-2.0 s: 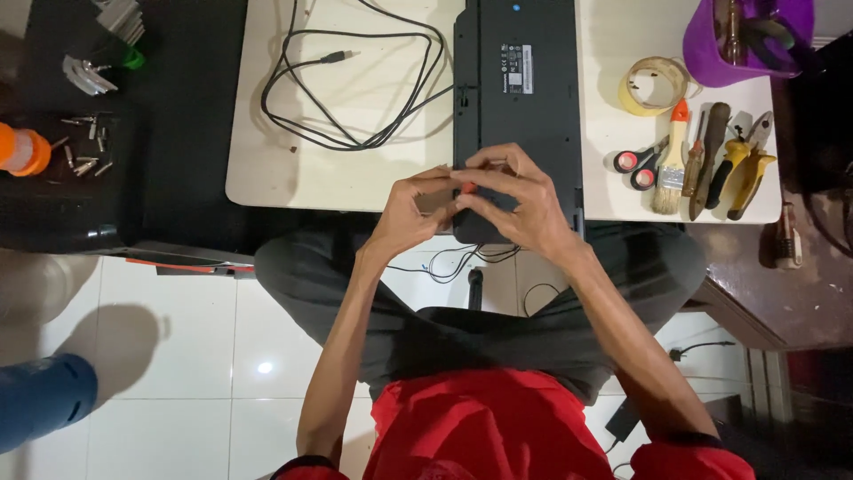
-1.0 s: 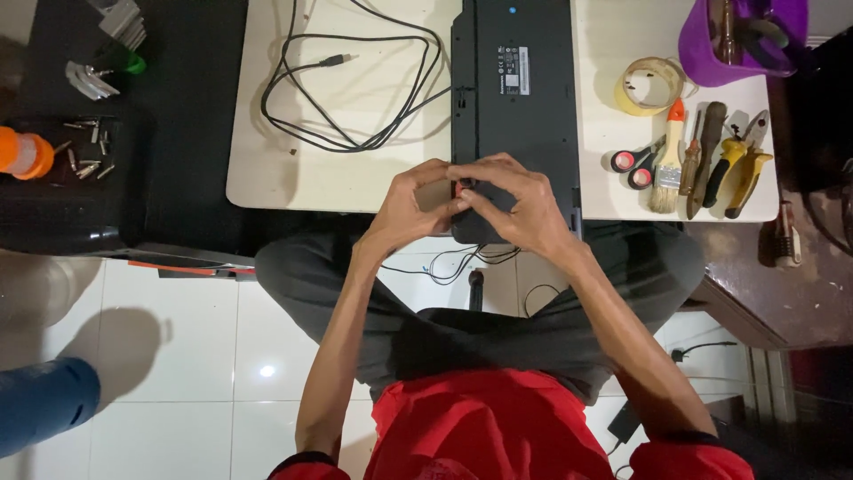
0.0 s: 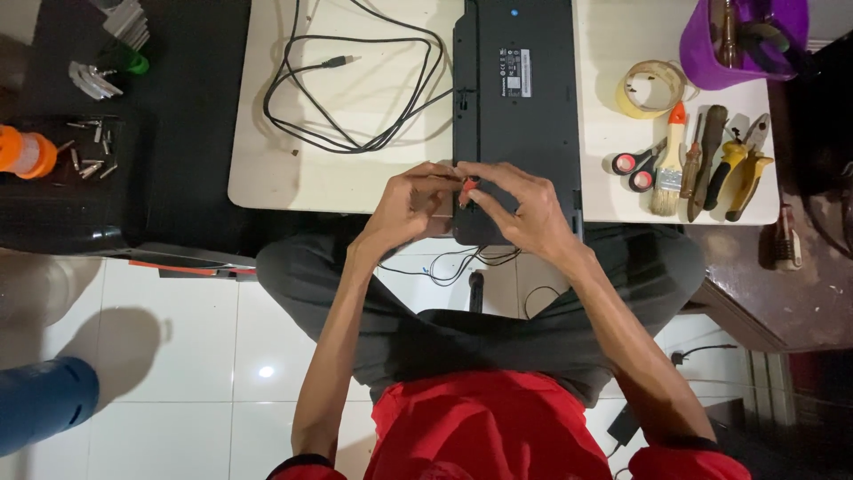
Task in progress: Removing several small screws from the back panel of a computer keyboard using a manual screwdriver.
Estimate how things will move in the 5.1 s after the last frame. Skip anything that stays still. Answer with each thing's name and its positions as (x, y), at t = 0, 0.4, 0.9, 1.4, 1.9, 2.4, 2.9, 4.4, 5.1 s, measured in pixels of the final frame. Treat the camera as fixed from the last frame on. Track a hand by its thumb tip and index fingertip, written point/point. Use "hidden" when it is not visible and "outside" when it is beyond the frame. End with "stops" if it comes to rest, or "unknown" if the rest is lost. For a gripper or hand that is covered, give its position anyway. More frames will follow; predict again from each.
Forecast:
small red-handled screwdriver: (467, 189) (468, 188) (493, 174) (614, 164) (667, 203) (620, 186) (515, 104) (450, 84) (454, 85)
left hand: (448, 200)/(470, 187) (453, 206)/(474, 194) (471, 205)/(475, 193) (561, 140)/(563, 136) (642, 77)/(646, 76) (471, 158)/(468, 169) (445, 119)/(444, 117) (447, 117)/(448, 113) (456, 109)/(456, 107)
right hand: (471, 193)/(458, 164) (474, 190)/(462, 161) (499, 176)/(496, 143) (636, 174)/(646, 164) (697, 216)/(699, 206) (649, 196)/(656, 183) (525, 99)/(538, 82) (442, 95)/(450, 81) (450, 91)/(446, 79)

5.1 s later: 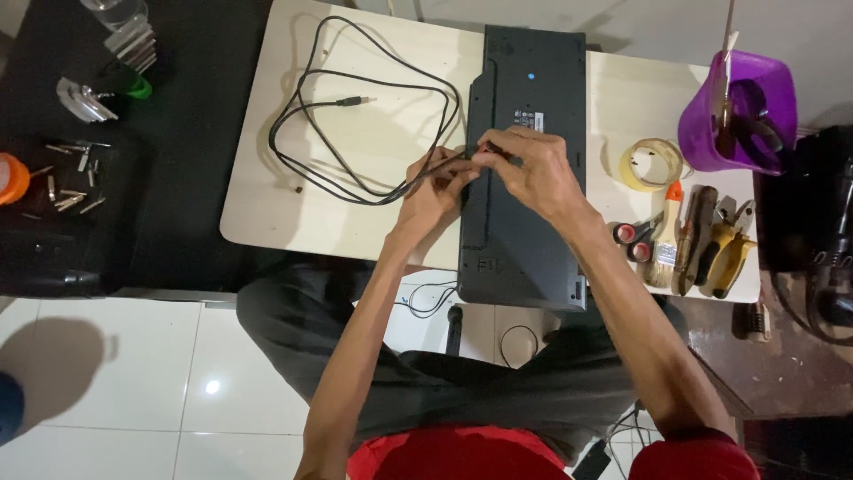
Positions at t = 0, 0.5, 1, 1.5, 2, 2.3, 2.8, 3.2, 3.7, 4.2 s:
left hand: (476, 170)/(475, 167) (483, 171)/(476, 164) (484, 170)/(476, 163) (486, 164)/(477, 153) (479, 171)/(464, 161) (485, 172)/(474, 164) (485, 172)/(468, 166) (486, 172)/(468, 162) (497, 167)/(486, 149) (494, 171)/(476, 162)
right hand: (477, 157)/(475, 145) (470, 162)/(458, 139) (478, 160)/(473, 132) (476, 153)/(472, 138) (471, 156)/(461, 139) (482, 155)/(478, 140) (472, 161)/(467, 143) (474, 155)/(461, 135) (490, 153)/(488, 124) (475, 158)/(467, 129)

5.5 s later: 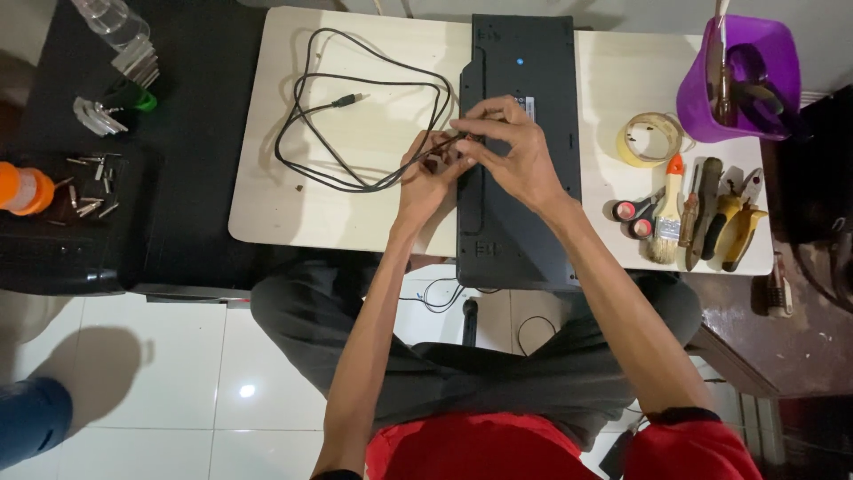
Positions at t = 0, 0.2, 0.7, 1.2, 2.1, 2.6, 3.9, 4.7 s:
small red-handled screwdriver: (464, 139) (469, 132) (464, 133) (466, 136) (475, 134) (477, 132) (597, 192) hidden
left hand: (480, 159)/(462, 142) (472, 157)/(465, 147) (473, 150)/(464, 137) (456, 148)/(457, 139) (448, 143)/(455, 139) (448, 149)/(452, 139) (620, 137)/(621, 134) (625, 184)/(620, 182)
right hand: (460, 143)/(454, 119) (462, 136)/(452, 105) (463, 138)/(451, 114) (462, 146)/(457, 113) (478, 137)/(466, 99) (479, 136)/(467, 98) (598, 192)/(598, 172) (601, 196)/(595, 177)

